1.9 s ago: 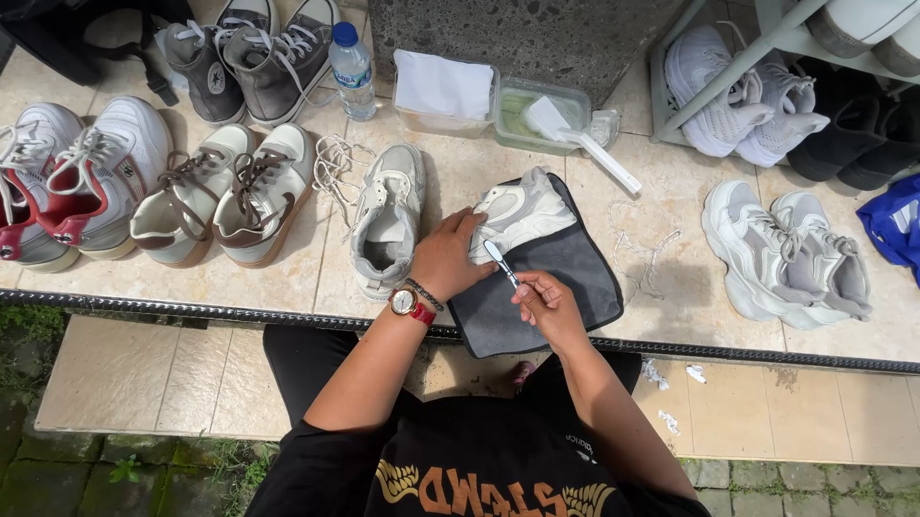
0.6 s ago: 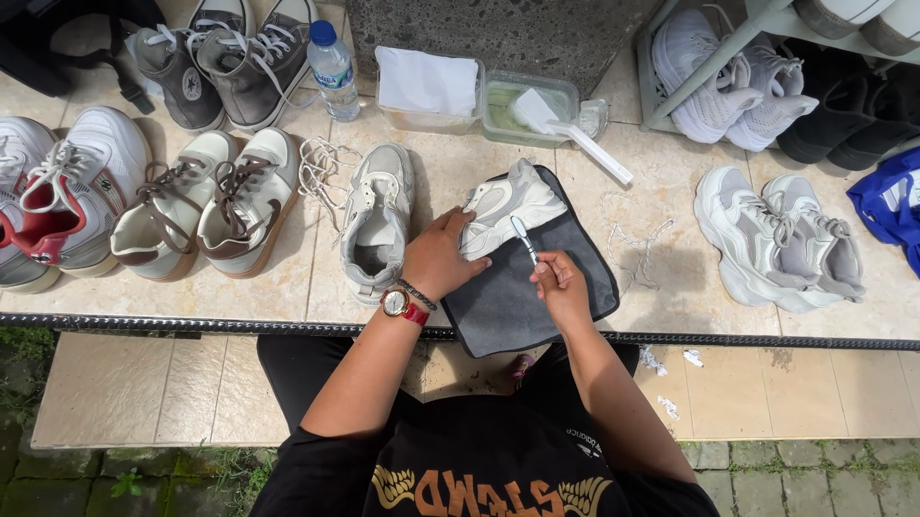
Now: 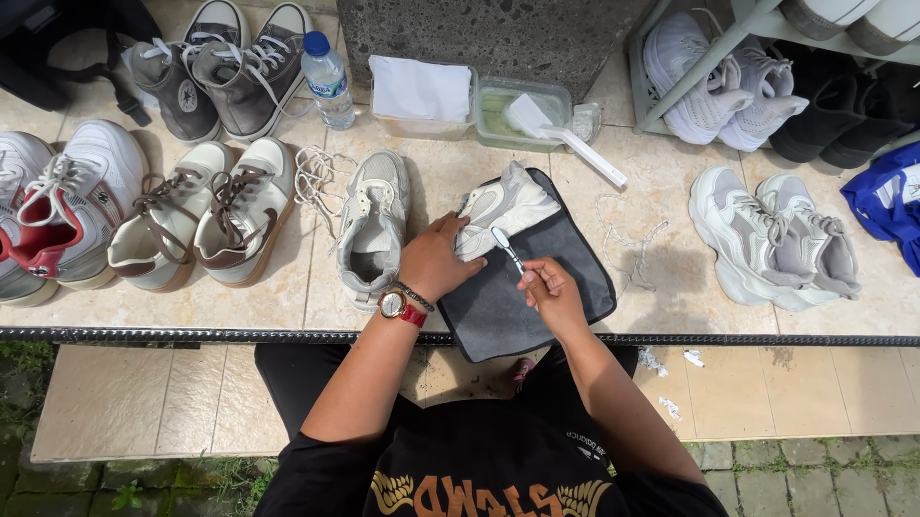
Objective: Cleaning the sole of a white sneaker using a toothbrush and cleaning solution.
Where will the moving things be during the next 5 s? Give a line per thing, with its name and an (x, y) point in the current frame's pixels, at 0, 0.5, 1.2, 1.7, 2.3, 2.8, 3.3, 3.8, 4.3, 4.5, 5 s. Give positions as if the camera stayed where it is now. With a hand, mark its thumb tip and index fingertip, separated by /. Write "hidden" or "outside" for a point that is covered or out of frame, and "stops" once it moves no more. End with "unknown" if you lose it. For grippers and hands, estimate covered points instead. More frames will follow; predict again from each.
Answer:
white and black toothbrush: (516, 261) (553, 238) (541, 255) (543, 249) (551, 251) (544, 245) (516, 265) (544, 241) (544, 247) (528, 275) (577, 235)
left hand: (482, 261)/(465, 220) (483, 261)/(465, 220) (483, 262)/(465, 223) (481, 260)/(469, 225) (479, 260)/(473, 229) (479, 258)/(474, 229) (479, 259)/(469, 229) (481, 258)/(471, 230) (480, 260)/(471, 230) (482, 260)/(473, 229) (492, 258)/(494, 203)
right hand: (525, 272)/(521, 266) (560, 252)/(555, 248) (550, 268)/(543, 245) (554, 260)/(545, 239) (562, 261)/(552, 241) (555, 253)/(545, 233) (528, 273)/(517, 254) (554, 252)/(547, 229) (553, 258)/(545, 234) (534, 275)/(524, 252) (583, 250)/(581, 223)

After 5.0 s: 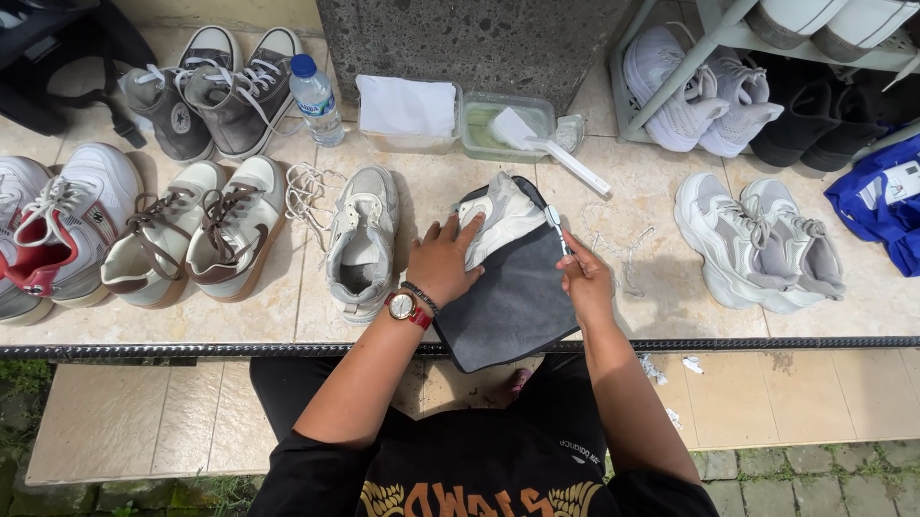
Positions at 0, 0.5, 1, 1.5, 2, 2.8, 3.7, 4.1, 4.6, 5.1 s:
white and black toothbrush: (563, 244) (551, 249) (526, 263) (517, 268) (519, 267) (521, 267) (548, 243) (518, 269) (543, 254) (551, 264)
right hand: (570, 258)/(567, 232) (559, 261)/(551, 236) (535, 275)/(526, 252) (527, 280)/(517, 257) (528, 277)/(517, 255) (531, 278)/(519, 256) (555, 254)/(548, 228) (528, 279)/(515, 257) (549, 265)/(545, 238) (554, 270)/(549, 254)

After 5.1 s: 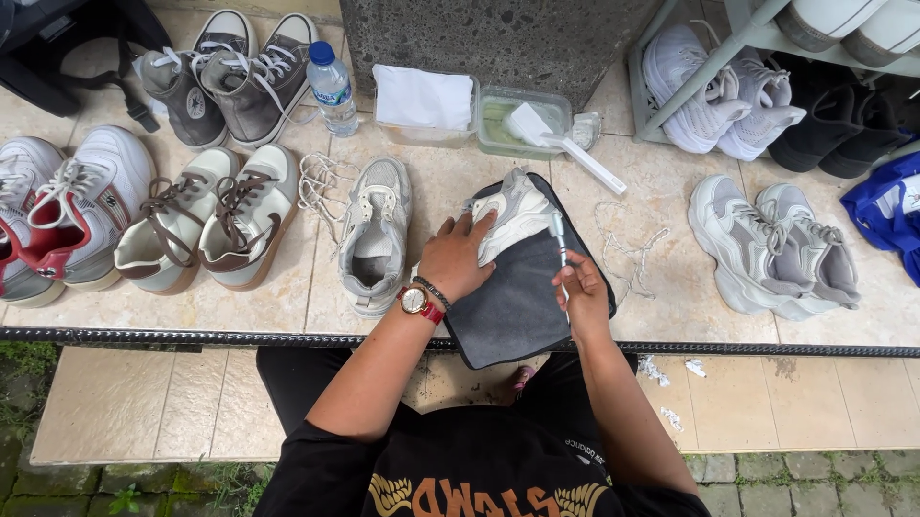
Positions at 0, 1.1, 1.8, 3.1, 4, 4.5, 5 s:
white and grey unlaced sneaker: (499, 221) (504, 221) (504, 222) (507, 226) (507, 226) (507, 225) (505, 264)
white and black toothbrush: (563, 263) (548, 258) (518, 275) (558, 270) (551, 261) (566, 266) (567, 284)
left hand: (491, 263)/(491, 211) (490, 267)/(492, 212) (491, 271)/(491, 214) (505, 269)/(494, 217) (503, 266)/(496, 221) (506, 259)/(497, 223) (538, 254)/(528, 221)
right hand: (567, 269)/(561, 253) (553, 267)/(548, 255) (526, 284)/(521, 275) (559, 274)/(555, 259) (557, 273)/(552, 254) (570, 276)/(567, 255) (571, 290)/(567, 271)

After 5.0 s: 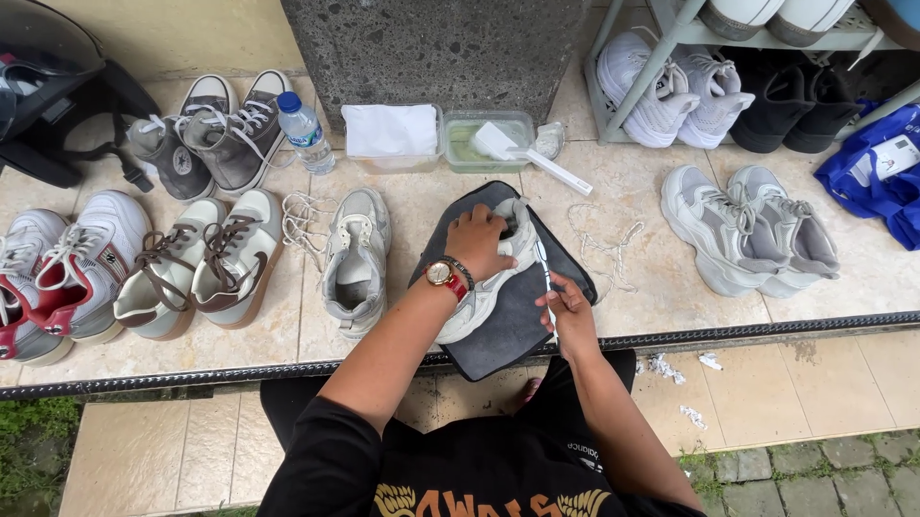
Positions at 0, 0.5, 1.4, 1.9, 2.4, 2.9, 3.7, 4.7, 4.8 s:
white and grey unlaced sneaker: (484, 274) (483, 272) (475, 208) (462, 222) (459, 222) (458, 221) stops
white and black toothbrush: (548, 287) (550, 293) (524, 255) (503, 262) (503, 260) (503, 266) (489, 253) stops
left hand: (513, 261)/(501, 231) (526, 259)/(523, 248) (466, 210)/(425, 188) (454, 231)/(435, 188) (456, 228)/(440, 186) (455, 227)/(445, 190) (452, 223)/(431, 186) (459, 214)/(435, 183) (461, 215)/(438, 185)
right hand: (551, 292)/(546, 274) (556, 295)/(551, 279) (524, 271)/(526, 247) (504, 275)/(503, 253) (500, 275)/(502, 253) (503, 285)/(505, 264) (489, 269)/(490, 247) (493, 268)/(493, 249) (494, 262)/(494, 243)

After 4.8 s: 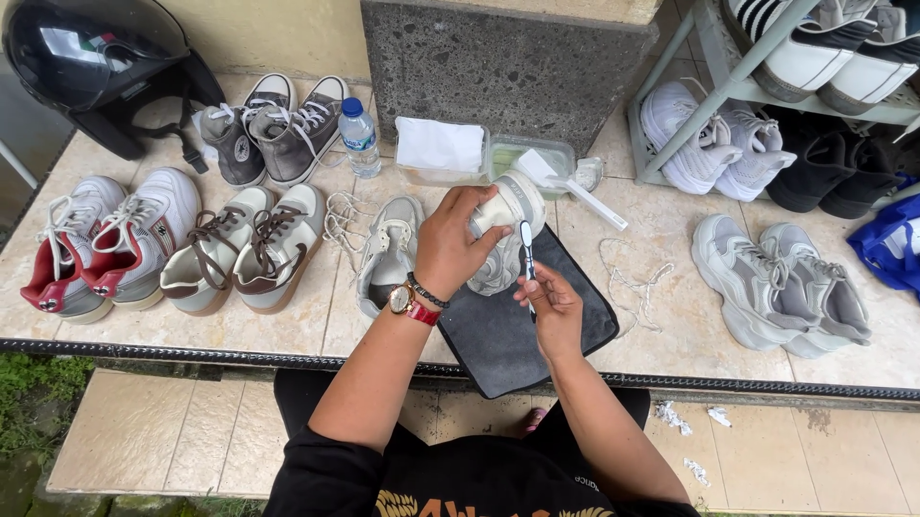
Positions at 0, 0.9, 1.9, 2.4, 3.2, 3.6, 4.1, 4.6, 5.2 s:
white and black toothbrush: (529, 270) (549, 279) (548, 290) (529, 293) (532, 274) (540, 274) (553, 270) (556, 263) (562, 269)
left hand: (510, 231)/(492, 199) (497, 240)/(491, 188) (501, 208)/(503, 197) (497, 200)/(505, 196) (503, 204)/(510, 196) (507, 202)/(511, 196) (530, 220)/(520, 199) (540, 236)/(529, 201) (532, 230)/(521, 196)
right hand: (529, 281)/(531, 263) (547, 293)/(549, 276) (546, 305)/(547, 287) (528, 312)/(530, 288) (530, 290)/(533, 269) (539, 295)/(541, 274) (551, 291)/(555, 271) (554, 281)/(557, 263) (560, 289)/(564, 269)

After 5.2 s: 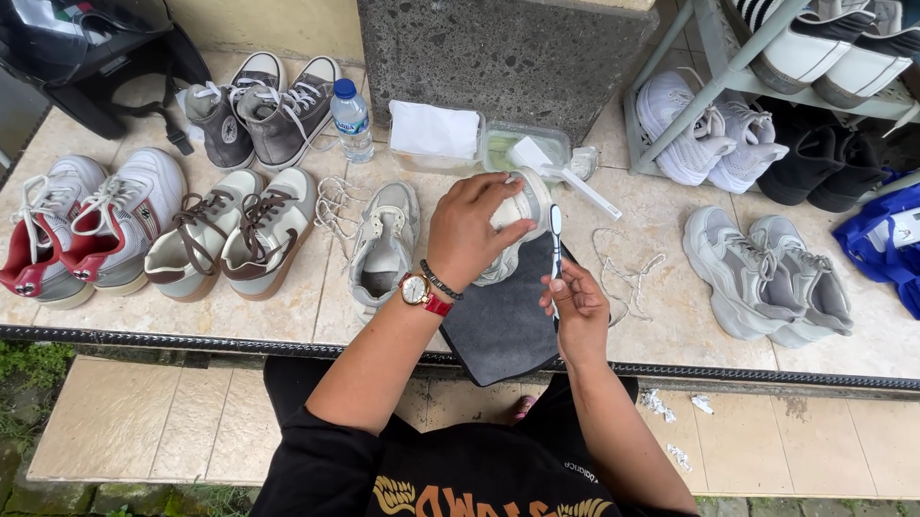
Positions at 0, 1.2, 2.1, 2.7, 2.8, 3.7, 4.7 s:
white and grey unlaced sneaker: (509, 225) (493, 219) (489, 219) (490, 218) (487, 217) (492, 218) (484, 223)
white and black toothbrush: (556, 260) (528, 242) (517, 240) (510, 252) (497, 269) (500, 270) (527, 278)
left hand: (528, 220)/(518, 186) (512, 197)/(496, 166) (510, 198)/(491, 167) (508, 196)/(491, 165) (506, 194)/(487, 164) (510, 197)/(492, 167) (498, 203)/(486, 174)
right hand: (554, 280)/(559, 260) (526, 254)/(526, 237) (513, 251)/(514, 234) (506, 262)/(509, 243) (495, 279)/(496, 263) (498, 278)/(500, 260) (530, 285)/(529, 268)

